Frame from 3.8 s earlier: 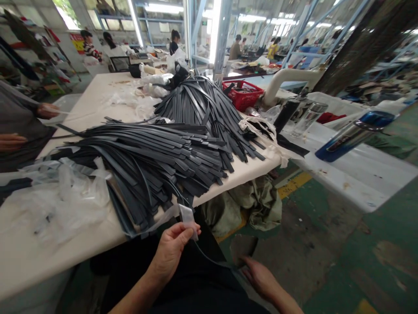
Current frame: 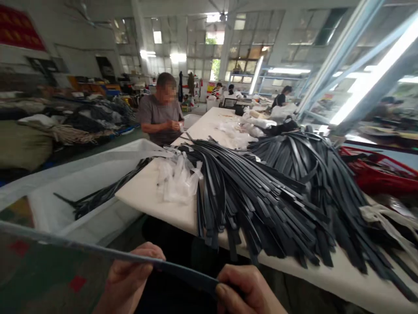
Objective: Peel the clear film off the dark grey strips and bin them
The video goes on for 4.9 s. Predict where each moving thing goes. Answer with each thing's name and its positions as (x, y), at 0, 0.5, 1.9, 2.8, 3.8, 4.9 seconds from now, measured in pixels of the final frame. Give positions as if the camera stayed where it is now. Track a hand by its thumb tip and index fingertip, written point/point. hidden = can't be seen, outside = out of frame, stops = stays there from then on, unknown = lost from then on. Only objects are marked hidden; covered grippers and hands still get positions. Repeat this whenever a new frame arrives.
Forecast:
dark grey strip: (180, 272) (157, 265) (169, 266) (155, 290) (190, 253) (167, 228)
clear plastic film sleeve: (78, 246) (135, 256) (151, 243) (123, 276) (178, 281) (132, 228)
left hand: (154, 265)/(153, 261) (140, 269)/(138, 268) (152, 249)/(153, 247) (95, 260)/(100, 243) (204, 245)/(206, 244) (93, 224)/(110, 219)

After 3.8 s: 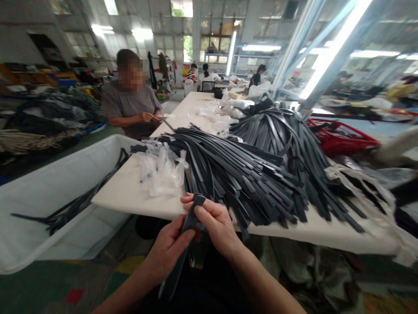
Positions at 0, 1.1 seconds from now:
dark grey strip: (183, 244) (157, 224)
clear plastic film sleeve: (173, 275) (115, 233)
left hand: (197, 232)/(199, 231) (65, 238)/(89, 228)
right hand: (198, 206)/(186, 211) (198, 223)/(188, 225)

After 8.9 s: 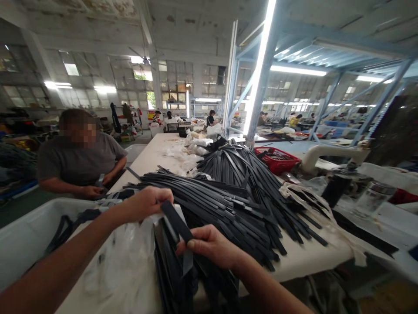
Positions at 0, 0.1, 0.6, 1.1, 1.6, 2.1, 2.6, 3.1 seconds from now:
dark grey strip: (183, 230) (189, 231) (223, 255) (209, 226) (225, 275) (221, 287) (224, 292) (228, 282)
clear plastic film sleeve: (187, 259) (191, 260) (202, 228) (196, 217) (185, 220) (185, 228) (190, 235) (194, 228)
left hand: (172, 205)/(166, 211) (173, 195)/(168, 199) (204, 249)/(205, 246) (209, 264)/(209, 275) (180, 231)/(178, 237) (198, 252)/(194, 254) (211, 268)/(207, 267) (219, 269)/(217, 269)
right hand: (187, 244)/(176, 253) (189, 238)/(181, 246) (202, 211)/(194, 216) (199, 211)/(192, 217) (225, 284)/(231, 311) (227, 303)/outside (226, 302)/outside unknown

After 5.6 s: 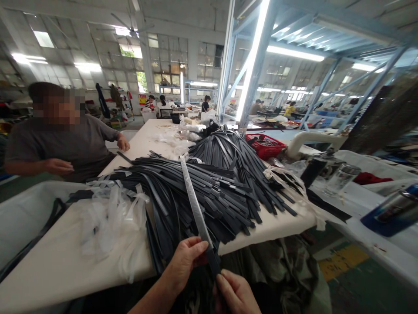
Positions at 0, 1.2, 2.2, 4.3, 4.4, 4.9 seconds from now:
dark grey strip: (209, 249) (195, 283) (222, 308) outside hidden hidden
clear plastic film sleeve: (194, 202) (190, 245) outside hidden hidden hidden
left hand: (209, 244)/(211, 248) (184, 199)/(190, 201) (218, 265)/(220, 265) (33, 212)/(17, 218) (62, 228)/(59, 232) (119, 265)/(123, 267)
right hand: (215, 269)/(213, 290) outside (241, 231)/(232, 228) (241, 260)/(239, 251) (243, 263)/(241, 253) (232, 268)/(227, 261)

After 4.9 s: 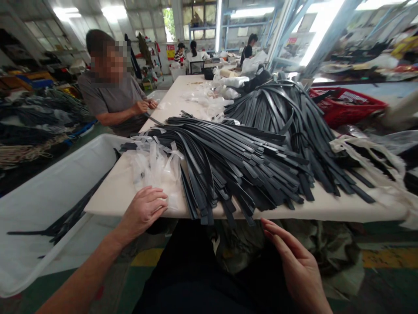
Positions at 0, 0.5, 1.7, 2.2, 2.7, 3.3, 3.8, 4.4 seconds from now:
clear plastic film sleeve: hidden (261, 214) (273, 261) (225, 182) (174, 96) (223, 171) (227, 178) (218, 183)
dark grey strip: hidden hidden hidden hidden (243, 193) (274, 263) outside (259, 212)
left hand: (163, 205)/(166, 207) (252, 248)/(261, 243) unknown
right hand: (273, 236)/(266, 228) (278, 233)/(242, 218) (279, 249)/(267, 256) (268, 220)/(264, 212) (250, 198)/(248, 200) outside unknown

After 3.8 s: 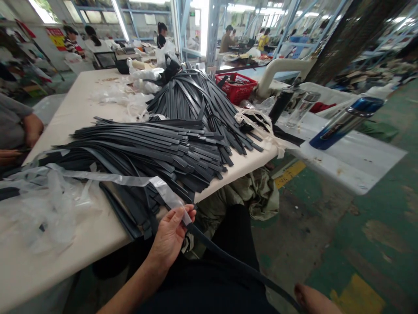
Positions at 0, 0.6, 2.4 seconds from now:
clear plastic film sleeve: (147, 181) (137, 191) (150, 189)
dark grey strip: (235, 263) (188, 198) (192, 228)
left hand: (184, 208)/(186, 207) (165, 199)/(167, 200) (203, 239)/(208, 236)

